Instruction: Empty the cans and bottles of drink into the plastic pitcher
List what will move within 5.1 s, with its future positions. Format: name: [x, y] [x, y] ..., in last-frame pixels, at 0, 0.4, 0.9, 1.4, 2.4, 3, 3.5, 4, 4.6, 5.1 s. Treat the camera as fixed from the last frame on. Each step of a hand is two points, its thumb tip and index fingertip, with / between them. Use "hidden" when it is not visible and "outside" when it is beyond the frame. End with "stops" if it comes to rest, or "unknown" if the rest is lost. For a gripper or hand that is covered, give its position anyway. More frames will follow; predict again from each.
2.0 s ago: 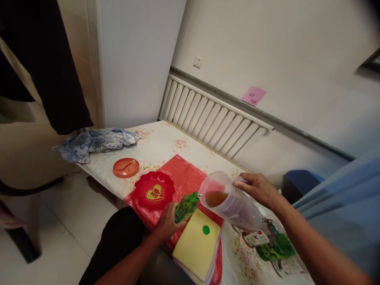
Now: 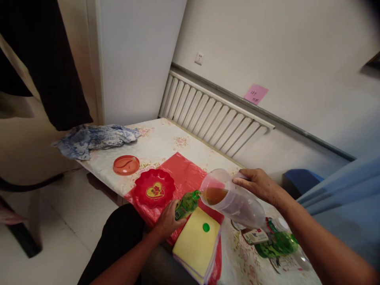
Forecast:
clear plastic pitcher: [232, 199] [232, 199] [232, 199] [232, 199] [231, 199] [227, 203] [222, 197] [206, 175] [193, 178] [196, 178]
right hand: [232, 179]/[243, 186] [232, 179]/[243, 186] [231, 178]/[243, 186] [231, 179]/[242, 186] [230, 179]/[242, 185] [235, 185]/[245, 194] [242, 183]/[244, 196] [224, 171]/[223, 180] [211, 176]/[210, 184] unknown

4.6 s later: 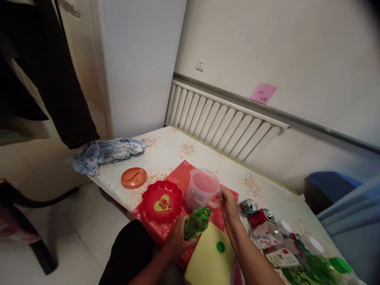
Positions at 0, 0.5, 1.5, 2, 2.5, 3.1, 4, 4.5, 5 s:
green plastic tea bottle: [197, 223] [196, 221] [195, 218] [195, 219] [196, 219] [196, 220] [229, 258] outside outside
green bottle cap: [221, 247] [221, 247] [227, 234] [216, 211] [209, 209] [208, 210] [259, 250] outside [281, 284]
left hand: [192, 239]/[191, 217] [193, 237]/[190, 217] [194, 235]/[192, 217] [194, 236]/[191, 216] [194, 236]/[191, 216] [194, 236]/[193, 217] outside/[226, 250] outside outside

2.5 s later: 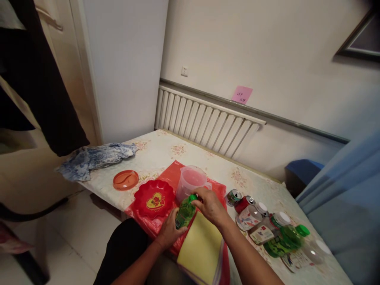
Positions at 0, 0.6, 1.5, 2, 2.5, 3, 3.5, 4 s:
green plastic tea bottle: [186, 211] [186, 212] [212, 237] [232, 269] [244, 266] [259, 261] [297, 262] [300, 259]
green bottle cap: [194, 197] [193, 198] [230, 220] [251, 255] [255, 250] [275, 248] [317, 254] [319, 250]
left hand: [184, 226]/[181, 209] [185, 226]/[182, 209] [211, 263]/[210, 231] outside/[227, 259] outside/[242, 257] outside/[248, 248] [230, 274]/[229, 266] [226, 276]/[227, 268]
right hand: [194, 202]/[190, 197] [192, 201]/[188, 199] [224, 222]/[223, 212] [246, 262]/[243, 241] [251, 282]/[252, 249] [258, 269]/[264, 250] [294, 260]/[305, 259] [296, 257]/[306, 258]

